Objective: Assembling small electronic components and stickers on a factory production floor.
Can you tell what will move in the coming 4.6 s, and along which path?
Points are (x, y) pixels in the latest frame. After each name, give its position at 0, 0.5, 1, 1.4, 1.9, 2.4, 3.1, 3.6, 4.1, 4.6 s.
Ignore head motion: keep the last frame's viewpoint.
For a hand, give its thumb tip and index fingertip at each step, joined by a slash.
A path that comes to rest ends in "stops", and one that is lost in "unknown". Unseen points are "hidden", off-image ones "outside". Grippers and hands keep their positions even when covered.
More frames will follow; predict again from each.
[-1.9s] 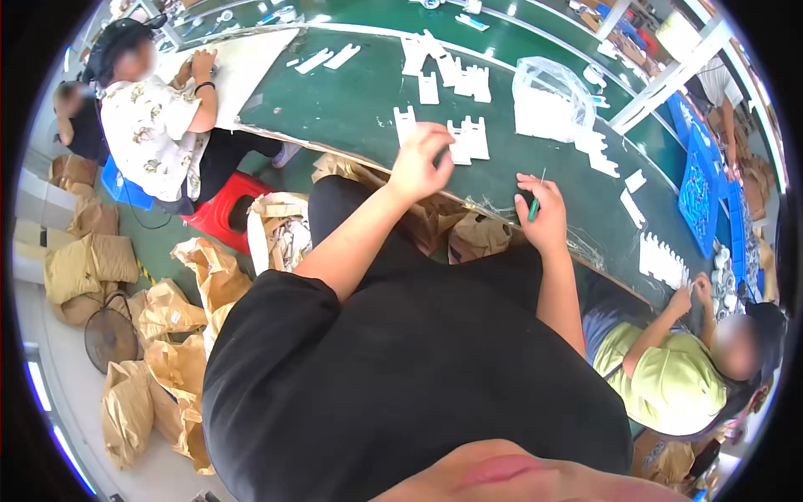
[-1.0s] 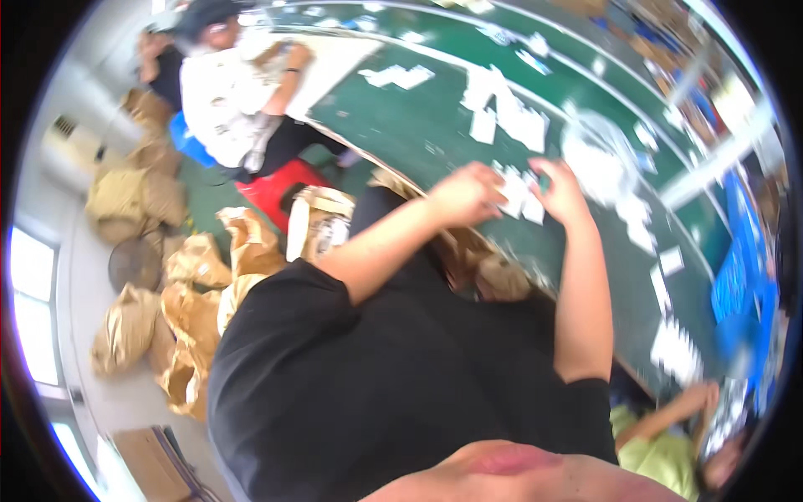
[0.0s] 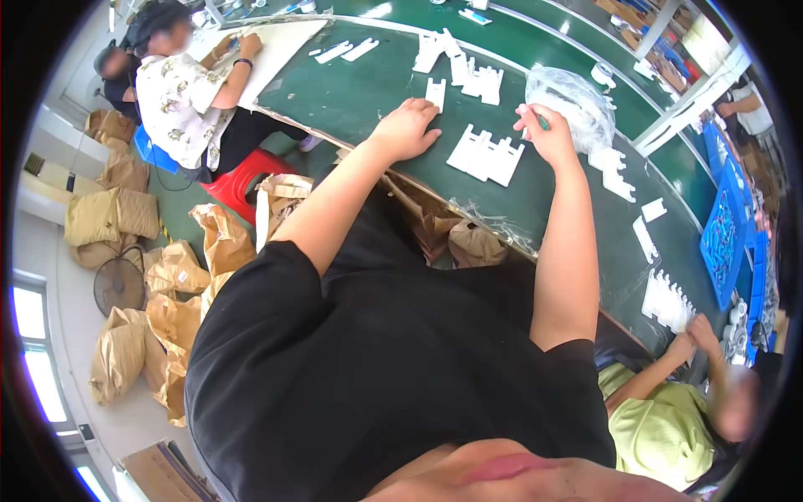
green-handled tool: (542, 120) (541, 119) (534, 118) (531, 119) (536, 119) (517, 125) (520, 126) (522, 125) (519, 127) (516, 130)
white notched plastic plate: (434, 94) (446, 140) stops
white notched plastic plate: hidden hidden hidden (459, 90) (426, 137) stops
white notched plastic plate: hidden hidden hidden (497, 100) (492, 100) (492, 97) (493, 114) (415, 98) (409, 137) (409, 137)
left hand: (437, 132)/(436, 107) (445, 148)/(450, 137) (499, 103)/(478, 80) (437, 102)/(447, 87) (428, 152)/(433, 145) (419, 268)/(400, 266) (476, 114)/(494, 96) (415, 108)/(404, 96) (457, 84)/(446, 76) (462, 86)/(439, 71)

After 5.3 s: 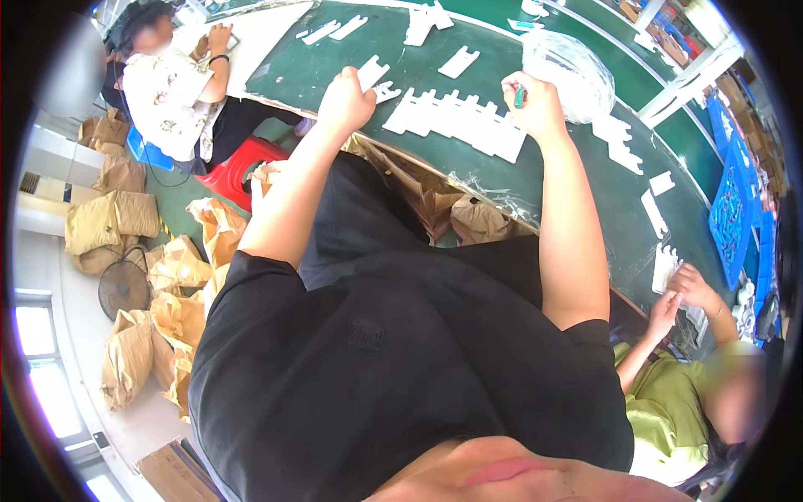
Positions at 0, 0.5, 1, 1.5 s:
green-handled tool: (519, 97) (523, 97) (536, 89) hidden
white notched plastic plate: (383, 94) (379, 101) (392, 105) (441, 113)
white notched plastic plate: (369, 74) (368, 87) (377, 100) (425, 108)
left hand: (368, 91)/(354, 79) (351, 95)/(358, 90) (387, 115)/(384, 102) (436, 126)/(428, 114)
right hand: (507, 91)/(506, 86) (512, 91)/(510, 86) (512, 81)/(509, 83) (651, 103)/(624, 69)

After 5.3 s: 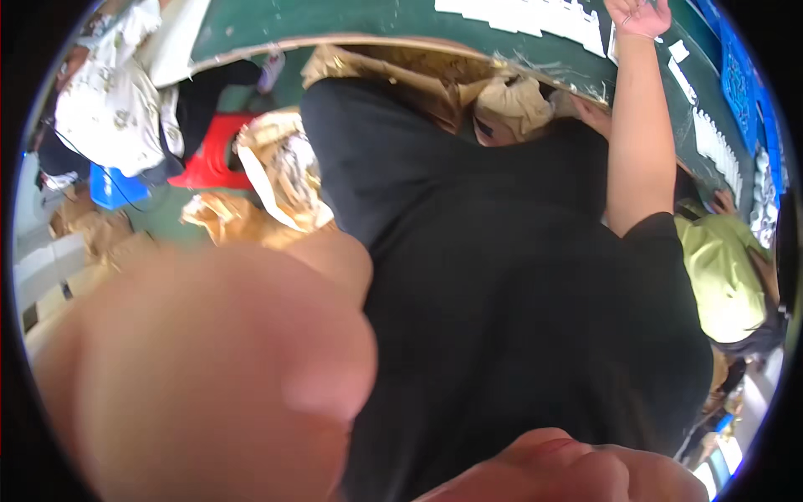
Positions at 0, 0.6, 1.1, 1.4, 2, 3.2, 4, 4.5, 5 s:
green-handled tool: hidden hidden hidden hidden hidden (606, 100) (579, 105) (658, 98) (662, 135)
long yellow sticker sheet: hidden hidden hidden hidden hidden (535, 20) (531, 58) (605, 81) (617, 103)
small yellow sticker: hidden hidden hidden hidden hidden hidden hidden (443, 16) (435, 1)
left hand: (196, 389)/(169, 306) (330, 396)/(205, 282) (246, 41)/(246, 5) (403, 89)/(409, 95) (381, 79)/(397, 76) (501, 97)/(480, 54) (526, 102)/(532, 94) (434, 1)/outside outside

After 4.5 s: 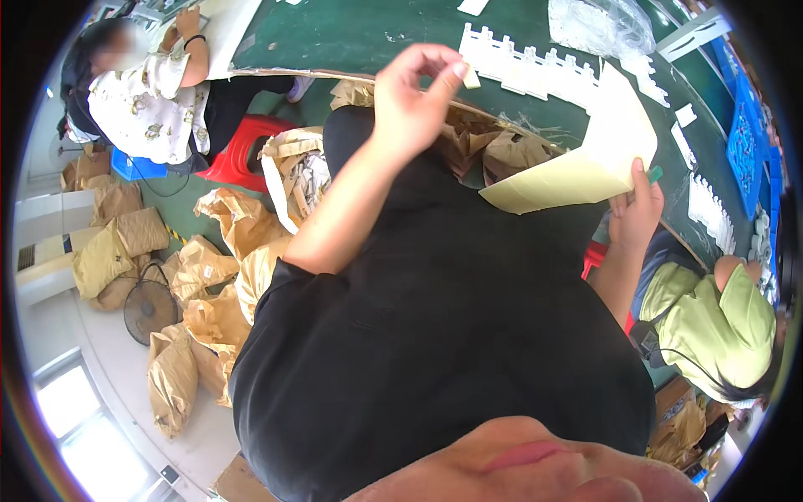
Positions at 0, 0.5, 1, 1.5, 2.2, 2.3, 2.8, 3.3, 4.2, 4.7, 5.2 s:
green-handled tool: (654, 174) (652, 209) (651, 205) (648, 203) (610, 180) (605, 177) (593, 174) (597, 126) (597, 64) (601, 66) (634, 68)
long yellow sticker sheet: (602, 157) (610, 177) (609, 173) (607, 169) (457, 26) (390, 30) outside (348, 8) stops
small yellow sticker: (470, 77) (471, 51) hidden hidden hidden (464, 45) hidden hidden hidden hidden hidden
white notched plastic plate: (617, 114) (617, 114) (617, 114) (617, 114) (617, 114) (617, 114) (617, 114) (617, 114) (595, 102) (607, 106) (616, 108)
clear plastic bag of white parts: (598, 25) (598, 25) (598, 25) (598, 25) (598, 25) (598, 25) (598, 25) (598, 25) (561, 22) (573, 25) (588, 31)
left hand: (462, 66)/(457, 62) (476, 44)/(469, 39) (467, 54)/(464, 50) (468, 49)/(464, 48) (455, 52)/(434, 12) outside outside (563, 3)/(575, 1) (556, 15)/(548, 4) (591, 0)/outside (599, 20)/(600, 15)
right hand: (636, 161)/(626, 166) (635, 196)/(625, 193) (635, 191)/(625, 195) (631, 189)/(622, 193) (580, 178)/(595, 138) (589, 171)/(602, 141) (580, 169)/(589, 143) (632, 71)/(633, 66) (596, 81)/(602, 69) (597, 74)/(605, 79) (595, 73)/(602, 78)

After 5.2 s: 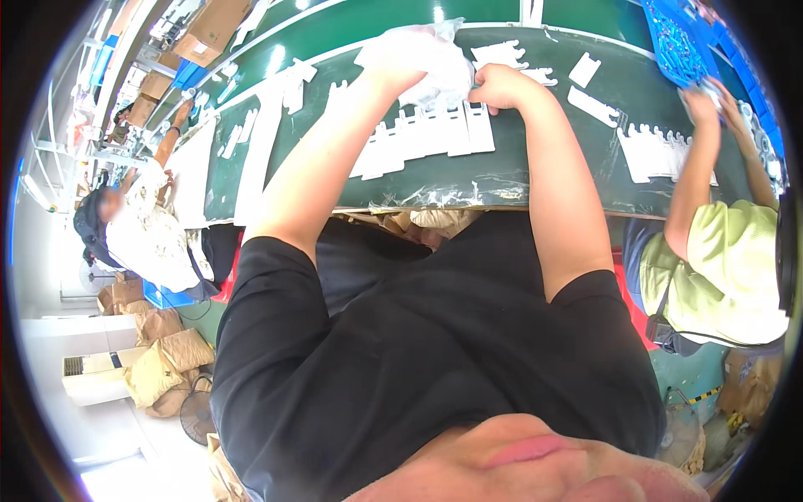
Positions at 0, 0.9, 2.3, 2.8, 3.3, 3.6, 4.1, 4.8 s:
green-handled tool: (494, 66) (548, 26) (449, 73) (465, 71) (520, 109) (542, 137) (540, 115) (526, 110)
clear plastic bag of white parts: (430, 65) (404, 64) (404, 64) (404, 64) (404, 64) (404, 64) (404, 64) hidden
handful of small white parts: hidden (443, 90) (431, 97) hidden hidden hidden hidden (397, 102)
small white plastic piece: hidden hidden (437, 82) (445, 82) (506, 110) (512, 111) (523, 112) (514, 110)
left hand: (432, 47)/(435, 40) (438, 76)/(451, 77) (415, 88)/(434, 85) (291, 120)/(296, 132) (332, 126)/(332, 135) (342, 129)/(341, 139) (354, 68)/(350, 87) (403, 75)/(402, 84)
right hand: (467, 98)/(480, 97) (526, 33)/(524, 32) (438, 87)/(430, 78) (447, 80)/(436, 71) (513, 112)/(512, 103) (538, 139)/(541, 131) (529, 116)/(533, 105) (518, 111)/(515, 102)

